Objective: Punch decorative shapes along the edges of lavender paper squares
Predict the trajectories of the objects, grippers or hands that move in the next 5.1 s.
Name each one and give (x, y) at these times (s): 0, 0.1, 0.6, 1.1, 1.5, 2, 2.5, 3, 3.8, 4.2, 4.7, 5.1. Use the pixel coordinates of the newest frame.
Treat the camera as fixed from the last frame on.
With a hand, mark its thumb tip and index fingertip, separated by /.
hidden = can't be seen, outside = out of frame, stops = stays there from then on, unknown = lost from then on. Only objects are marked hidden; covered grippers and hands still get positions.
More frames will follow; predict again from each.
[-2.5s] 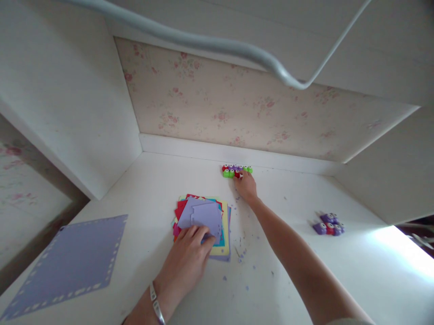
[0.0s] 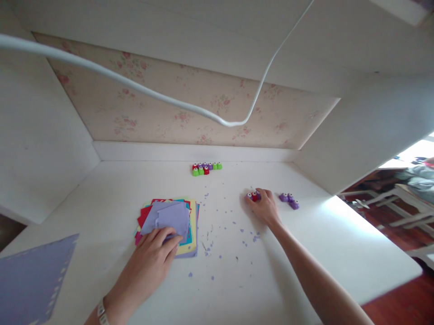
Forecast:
bunch of purple and red craft punches: (254, 196) (242, 190) (218, 170) stops
pair of purple craft punches: (286, 198) (286, 198) (286, 198) (286, 198) (286, 198) (286, 198) (286, 198) (282, 197) (205, 180) stops
purple craft punch: (294, 204) (294, 204) (294, 204) (294, 204) (294, 204) (294, 204) (294, 204) (287, 201) (238, 187) (214, 181) (214, 177) (217, 189)
right hand: (248, 197)/(256, 189) (236, 190)/(243, 183) (212, 171)/(223, 167) (215, 173)/(224, 169) (213, 172)/(222, 168) (217, 173)/(219, 169) (242, 182)/(243, 177) (280, 200)/(279, 191) (202, 183)/(204, 175) (211, 184)/(212, 178) (208, 178)/(212, 174) (219, 177)/(222, 173)

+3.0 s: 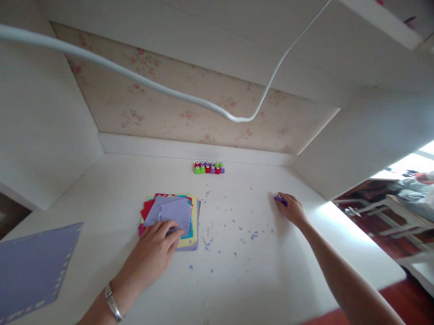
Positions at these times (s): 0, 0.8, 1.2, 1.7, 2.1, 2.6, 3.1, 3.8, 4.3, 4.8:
pair of purple craft punches: (279, 199) (206, 178) (207, 178) (208, 175) stops
purple craft punch: (285, 203) (238, 187) (215, 179) (215, 176) (218, 188) (219, 181) (217, 175) hidden hidden (218, 175)
left hand: (177, 239)/(185, 234) (176, 238)/(183, 236) (175, 240)/(182, 237) (175, 239)/(182, 237) (175, 239)/(182, 237) (175, 239)/(183, 237) (175, 239)/(182, 236) (175, 239)/(183, 236) (175, 239)/(183, 236) (176, 239)/(180, 224)
right hand: (278, 202)/(277, 193) (204, 181)/(206, 173) (212, 183)/(213, 176) (210, 176)/(214, 173) (221, 176)/(223, 173) (219, 183)/(220, 177) (218, 178)/(219, 172) (205, 181)/(200, 177) (202, 184)/(199, 177) (243, 204)/(238, 204)

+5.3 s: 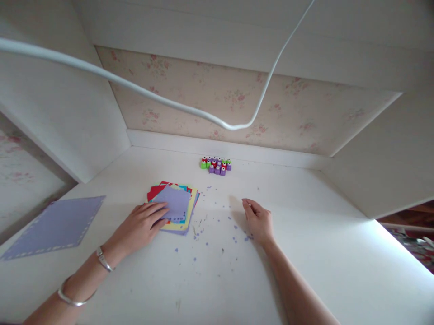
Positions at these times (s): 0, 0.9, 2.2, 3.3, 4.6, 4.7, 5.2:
purple craft punch: (222, 172) (222, 172) (222, 172) (222, 172) (227, 174) (227, 176) (218, 200)
small lavender paper square: (176, 207) (183, 207) (221, 210) (237, 202) (247, 193) (247, 194) (240, 200)
left hand: (166, 221)/(170, 210) (170, 210)/(182, 205) (212, 219)/(207, 206) (188, 210)/(195, 207) (228, 177)/(227, 173) (228, 179)/(228, 176) (217, 203)/(220, 197)
right hand: (245, 202)/(242, 202) (235, 209)/(229, 210) (228, 216)/(227, 211) (246, 206)/(244, 212) (253, 199)/(253, 200) (254, 200)/(253, 201) (247, 205)/(245, 202)

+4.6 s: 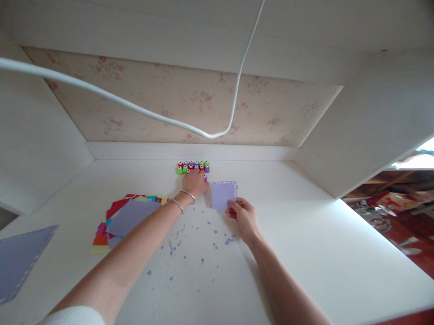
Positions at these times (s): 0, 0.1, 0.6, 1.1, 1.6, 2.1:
purple craft punch: (205, 178) (205, 180) (196, 207) stops
small lavender paper square: (224, 195) (224, 195) (218, 203) (213, 206) (211, 208) (209, 212)
left hand: (205, 180)/(204, 177) (205, 183)/(206, 180) (193, 211)/(197, 203) (193, 211)/(196, 204) (194, 211)/(197, 204) (196, 212)/(197, 206)
right hand: (229, 201)/(230, 201) (230, 201)/(230, 202) (224, 207)/(223, 205) (219, 210)/(218, 206) (218, 211)/(216, 209) (215, 213)/(215, 208)

